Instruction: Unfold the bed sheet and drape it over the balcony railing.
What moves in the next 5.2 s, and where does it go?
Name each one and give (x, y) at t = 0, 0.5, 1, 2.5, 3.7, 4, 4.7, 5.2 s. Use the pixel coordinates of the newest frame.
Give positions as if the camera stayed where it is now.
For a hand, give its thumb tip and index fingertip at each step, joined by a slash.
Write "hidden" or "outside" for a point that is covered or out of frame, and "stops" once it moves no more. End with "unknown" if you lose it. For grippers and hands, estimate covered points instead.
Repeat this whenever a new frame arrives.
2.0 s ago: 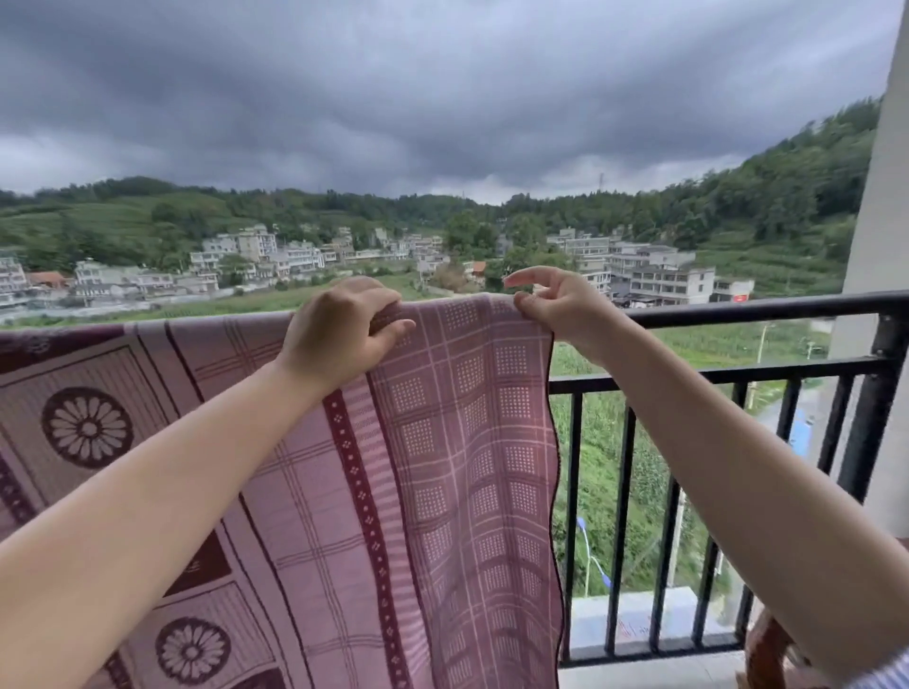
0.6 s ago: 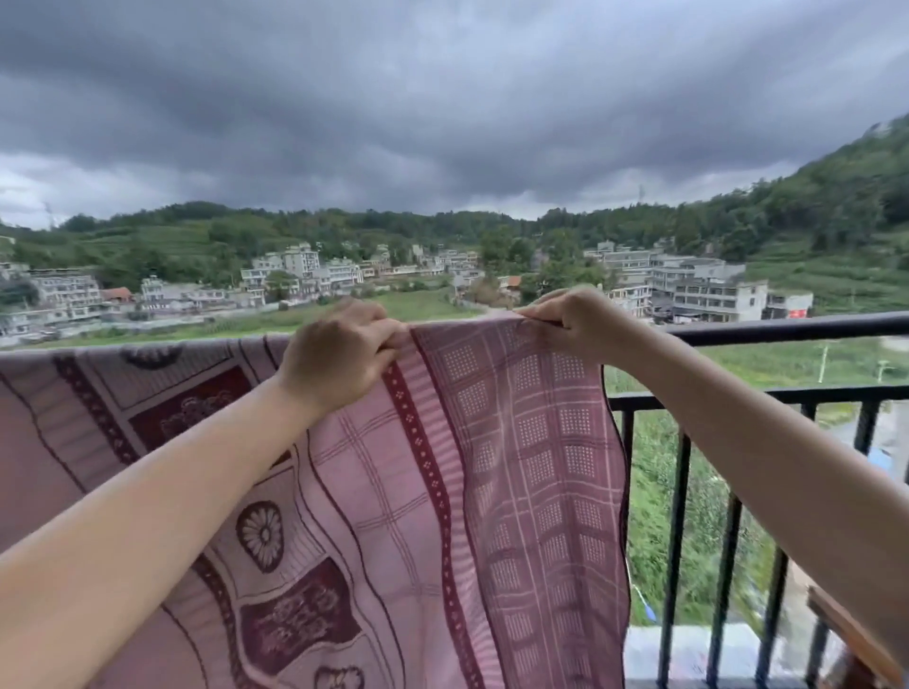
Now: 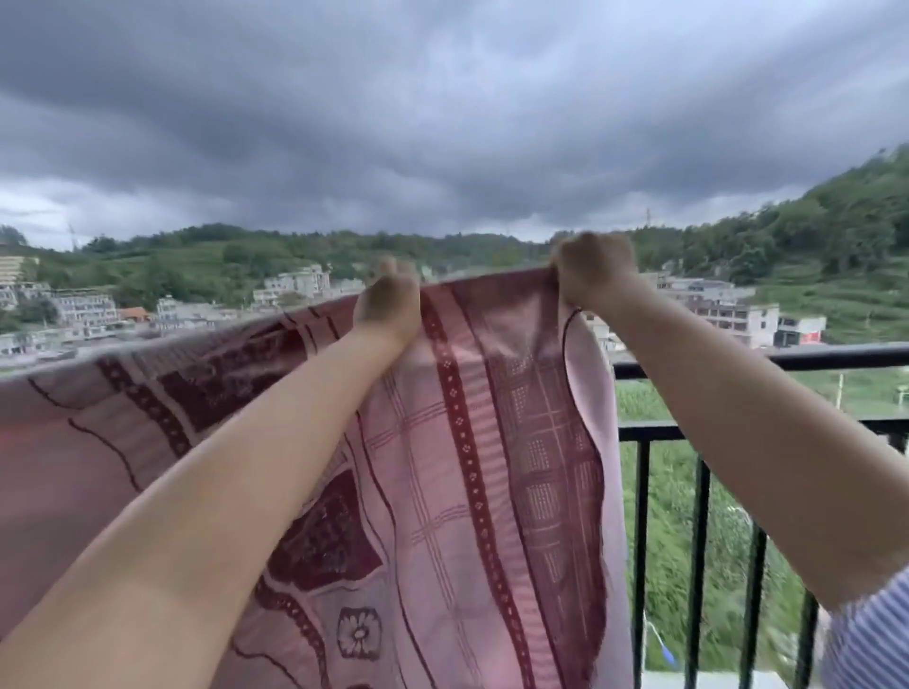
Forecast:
pink patterned bed sheet: (376, 490) (387, 485) (417, 442) (120, 498) (27, 489) (27, 489) outside outside
left hand: (393, 286)/(399, 278) (438, 355)/(428, 357) (391, 255)/(397, 254) (8, 388)/(10, 388) (11, 339)/outside outside outside outside
right hand: (568, 262)/(569, 267) (594, 350)/(577, 330) (618, 231)/(613, 240) (152, 379)/(165, 352) (136, 325)/(155, 335) outside outside outside

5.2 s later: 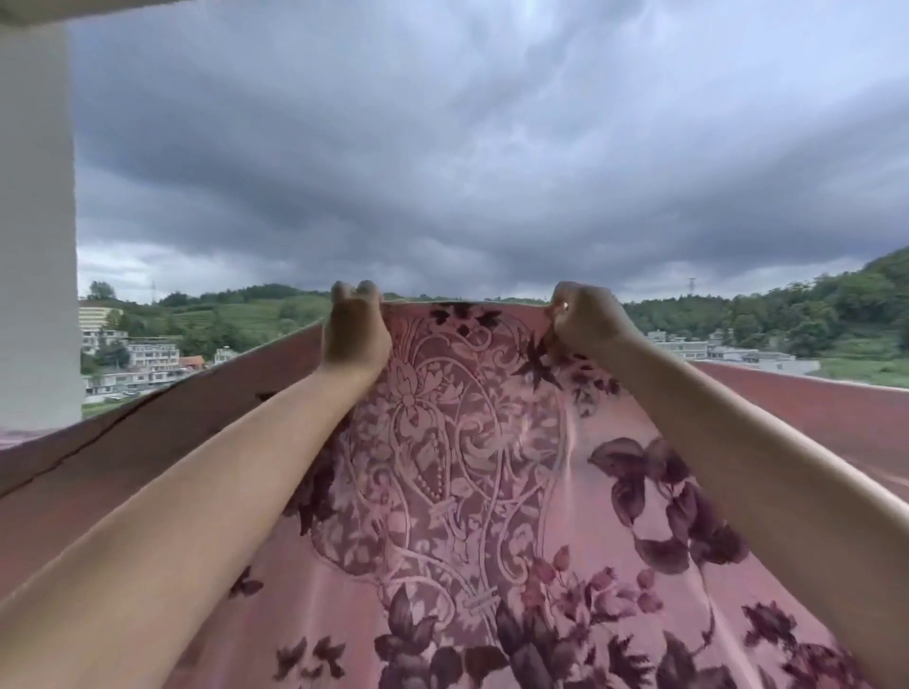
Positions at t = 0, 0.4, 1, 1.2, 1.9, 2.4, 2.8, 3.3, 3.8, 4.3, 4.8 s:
pink patterned bed sheet: (462, 504) (436, 544) (115, 639) (115, 639) outside (63, 538) outside outside outside outside outside
left hand: (364, 302)/(372, 296) (391, 441)/(390, 451) (89, 499)/(95, 435) outside outside (34, 409)/(69, 408) outside outside outside outside outside
right hand: (561, 307)/(551, 310) (474, 431)/(486, 452) (195, 469)/(215, 426) (76, 475)/(103, 420) (110, 363)/(109, 364) (79, 408)/(119, 419) outside outside outside/(20, 387) outside outside

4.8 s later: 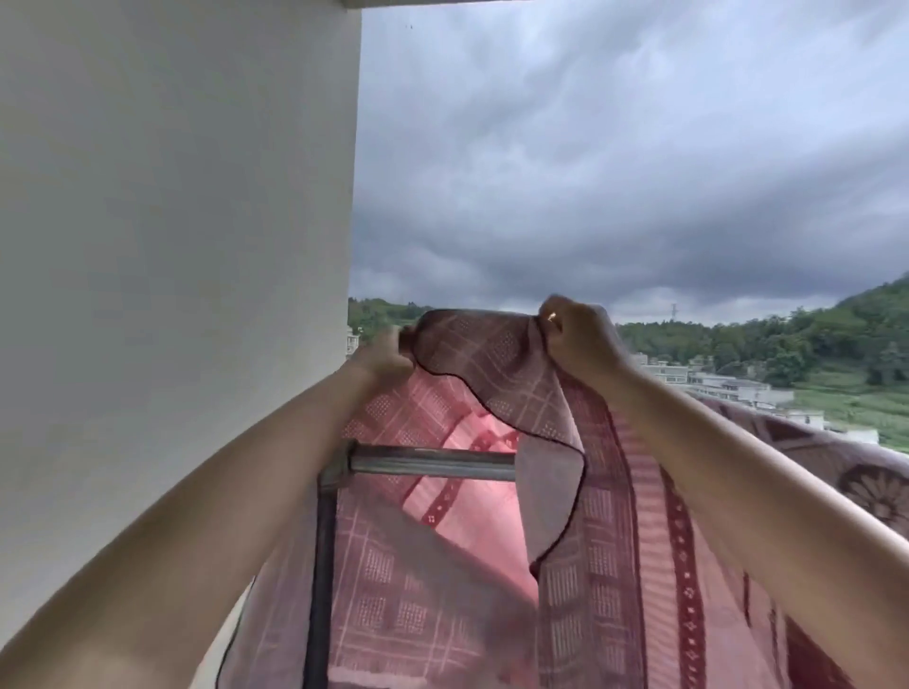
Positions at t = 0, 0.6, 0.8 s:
pink patterned bed sheet: (582, 511) (719, 664) outside
left hand: (417, 362)/(406, 336) (483, 492)/(468, 483) (510, 573)/(491, 555)
right hand: (541, 318)/(539, 310) (598, 470)/(582, 448) (652, 509)/(647, 445)

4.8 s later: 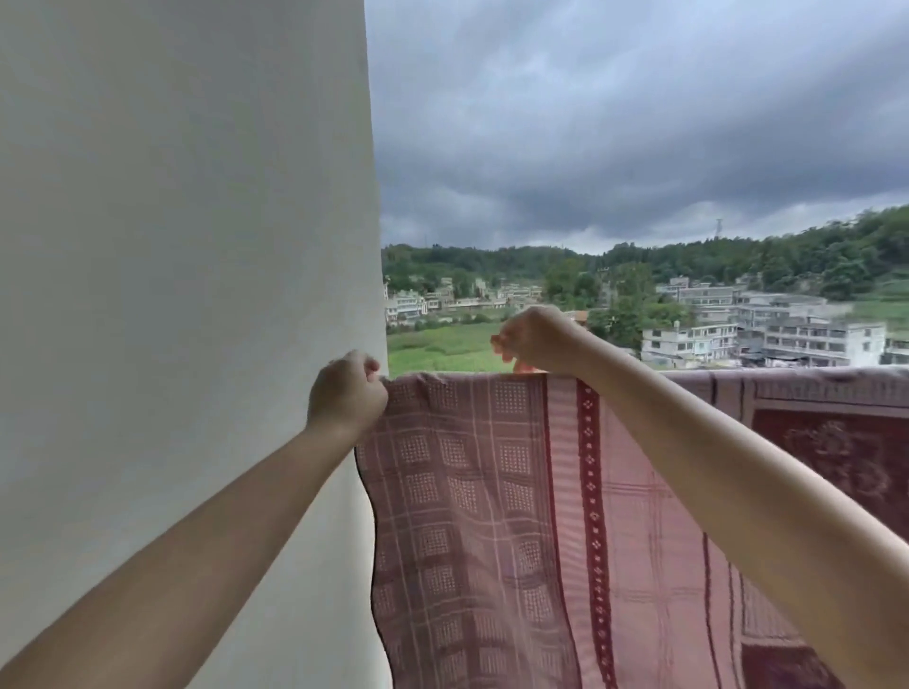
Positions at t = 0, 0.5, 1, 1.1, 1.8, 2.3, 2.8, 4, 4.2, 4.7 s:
pink patterned bed sheet: (639, 533) outside outside outside outside outside outside outside outside outside
left hand: (370, 376)/(372, 373) (744, 522)/(766, 504) outside unknown
right hand: (493, 341)/(503, 358) outside/(893, 467) unknown

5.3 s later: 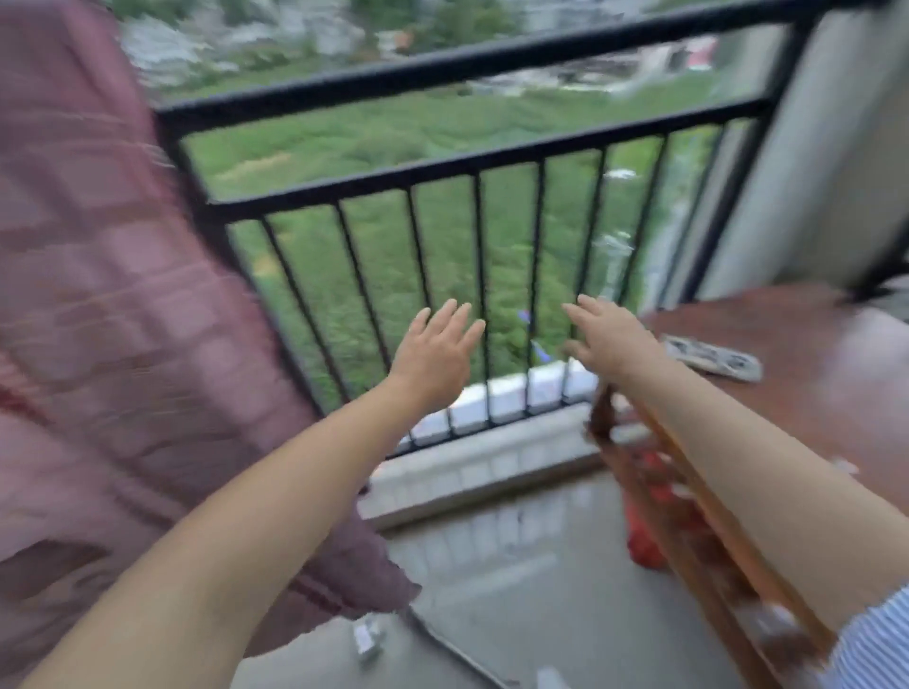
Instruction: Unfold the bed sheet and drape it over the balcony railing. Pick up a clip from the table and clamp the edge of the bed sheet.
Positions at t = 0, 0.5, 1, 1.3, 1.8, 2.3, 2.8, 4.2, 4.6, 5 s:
pink patterned bed sheet: (128, 369) (128, 369) (128, 369) (128, 369) (128, 369) (128, 369) (128, 369) outside (12, 387) outside
pale grey plastic clip: outside outside outside outside (838, 471) (472, 411) (337, 325) (327, 293) (323, 299) (310, 260)
pale grey plastic clip: (845, 467) (845, 467) (877, 504) (867, 508) (731, 434) (374, 465) (185, 344) (91, 288) hidden hidden
left hand: (465, 358)/(478, 313) outside/(908, 489) outside/(858, 494) (864, 509)/(843, 495) (758, 435)/(735, 428) (376, 454)/(319, 436) (183, 328)/(185, 316) (192, 298)/(218, 291) (208, 265)/(209, 283) (205, 272)/(206, 295)
right hand: (568, 343)/(565, 304) outside outside outside (840, 478)/(847, 468) (484, 401)/(469, 375) (253, 289)/(240, 248) (295, 246)/(305, 276) (297, 278)/(265, 271) (312, 273)/(297, 252)

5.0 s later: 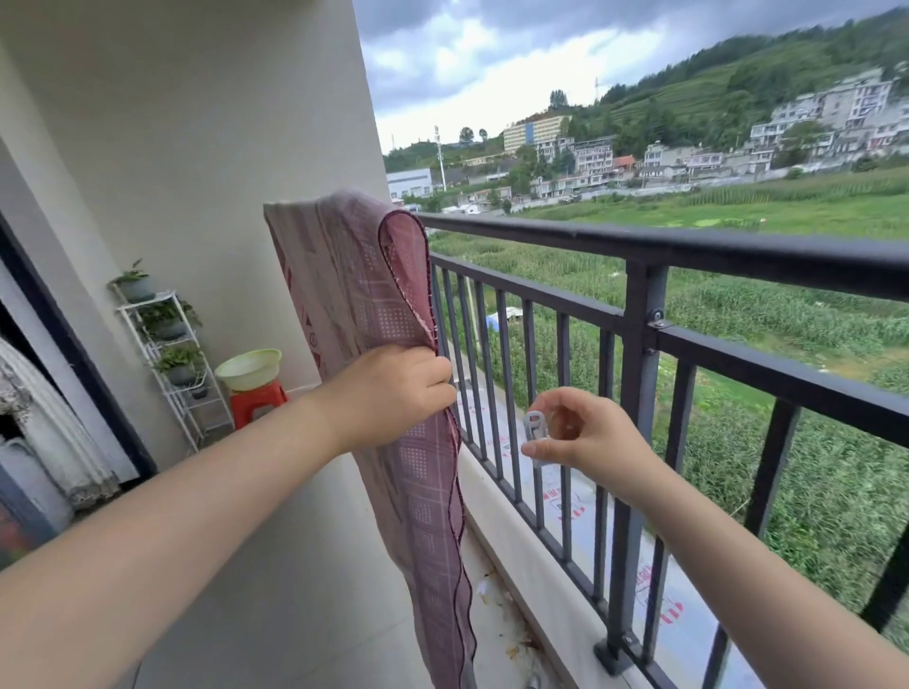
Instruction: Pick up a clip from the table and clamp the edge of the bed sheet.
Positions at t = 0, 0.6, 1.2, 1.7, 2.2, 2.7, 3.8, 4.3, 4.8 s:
pink patterned bed sheet: (384, 362) (386, 377) (386, 358) (386, 358) (386, 358) (395, 395) (367, 370) (356, 410) (363, 438)
pale grey plastic clip: (537, 433) (463, 440) (457, 432) stops
pale grey plastic clip: hidden hidden (382, 483) (401, 536) (471, 602) (540, 665) (489, 644) (507, 667) outside
left hand: (414, 393)/(417, 405) (420, 399)/(423, 408) (388, 459)/(407, 415) (405, 517)/(413, 523) (453, 597)/(464, 591) (458, 556)/(441, 572) (464, 540)/(459, 564) (471, 600)/(477, 594) (443, 619)/(448, 625)
right hand: (514, 448)/(525, 420) (477, 452)/(483, 433) (505, 484)/(498, 475) (501, 579)/(484, 575) (484, 632)/(490, 597) (528, 601)/(522, 603) (464, 625)/(465, 621) (486, 633)/(479, 628) (531, 655)/(510, 627)

